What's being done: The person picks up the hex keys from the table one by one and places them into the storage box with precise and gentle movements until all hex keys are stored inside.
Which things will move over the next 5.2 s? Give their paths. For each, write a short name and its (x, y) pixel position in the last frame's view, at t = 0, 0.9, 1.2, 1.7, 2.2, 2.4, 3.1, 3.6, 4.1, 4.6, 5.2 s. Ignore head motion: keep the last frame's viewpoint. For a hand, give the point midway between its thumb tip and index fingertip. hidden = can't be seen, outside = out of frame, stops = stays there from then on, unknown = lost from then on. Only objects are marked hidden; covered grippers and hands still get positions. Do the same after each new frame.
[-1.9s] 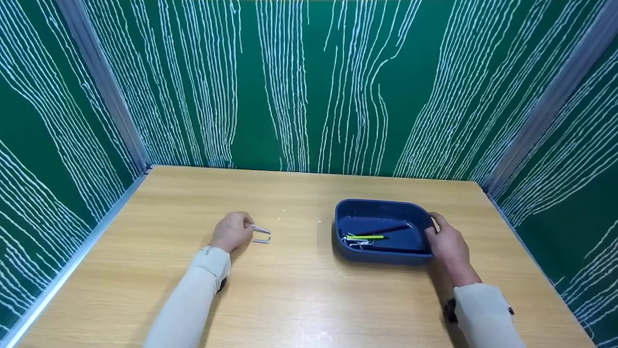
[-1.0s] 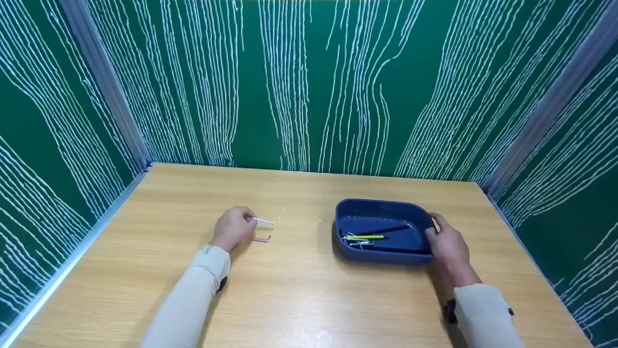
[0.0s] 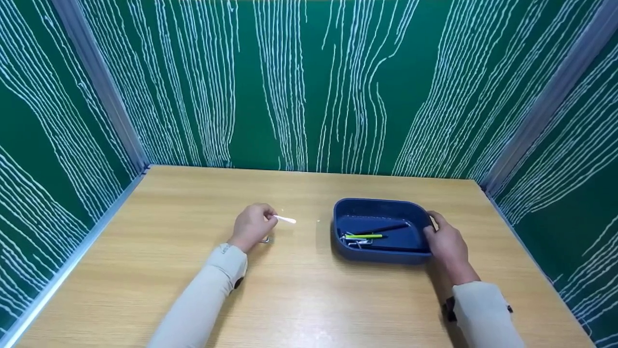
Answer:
long silver hex key: (285, 218) (303, 220) (308, 220) (326, 218) (345, 218) (352, 219) (368, 223) (367, 230) (366, 237) (366, 241) (365, 242)
left hand: (288, 216) (305, 218) (312, 218) (329, 215) (348, 216) (355, 216) (372, 219) (371, 225) (372, 230) (373, 236) (370, 239)

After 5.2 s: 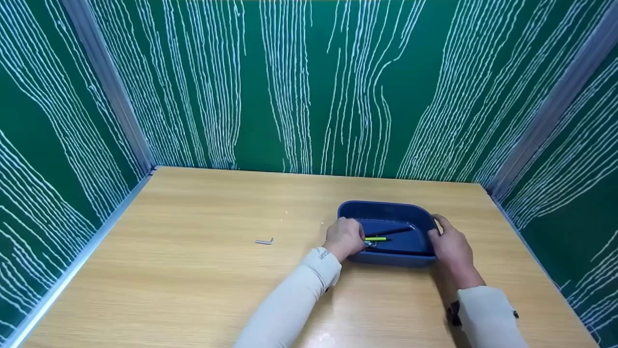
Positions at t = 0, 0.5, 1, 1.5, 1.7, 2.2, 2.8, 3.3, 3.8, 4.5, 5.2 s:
left hand: (374, 241) (373, 241) (372, 240) (372, 239) (374, 241) (379, 234) (363, 223) (345, 224) (329, 226) (307, 226) (286, 231)

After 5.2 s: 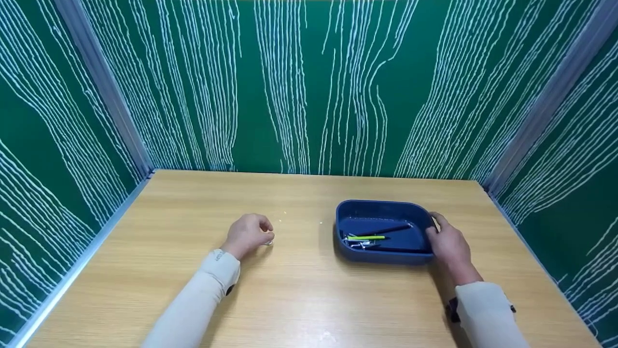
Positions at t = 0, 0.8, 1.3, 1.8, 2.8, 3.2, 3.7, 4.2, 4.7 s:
short silver hex key: (267, 244) (264, 243) (264, 243) (264, 240) (285, 232) (298, 231) (310, 230) (328, 228) (346, 227)
left hand: (284, 232) (273, 243) (273, 242) (274, 241) (294, 233) (307, 232) (319, 231) (335, 228) (353, 228)

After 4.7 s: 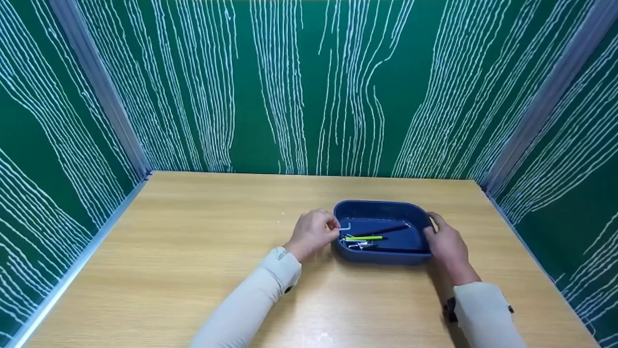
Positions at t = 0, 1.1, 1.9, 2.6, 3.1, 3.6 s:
short silver hex key: (343, 228) (352, 234) (354, 237) (353, 238) (354, 240) hidden

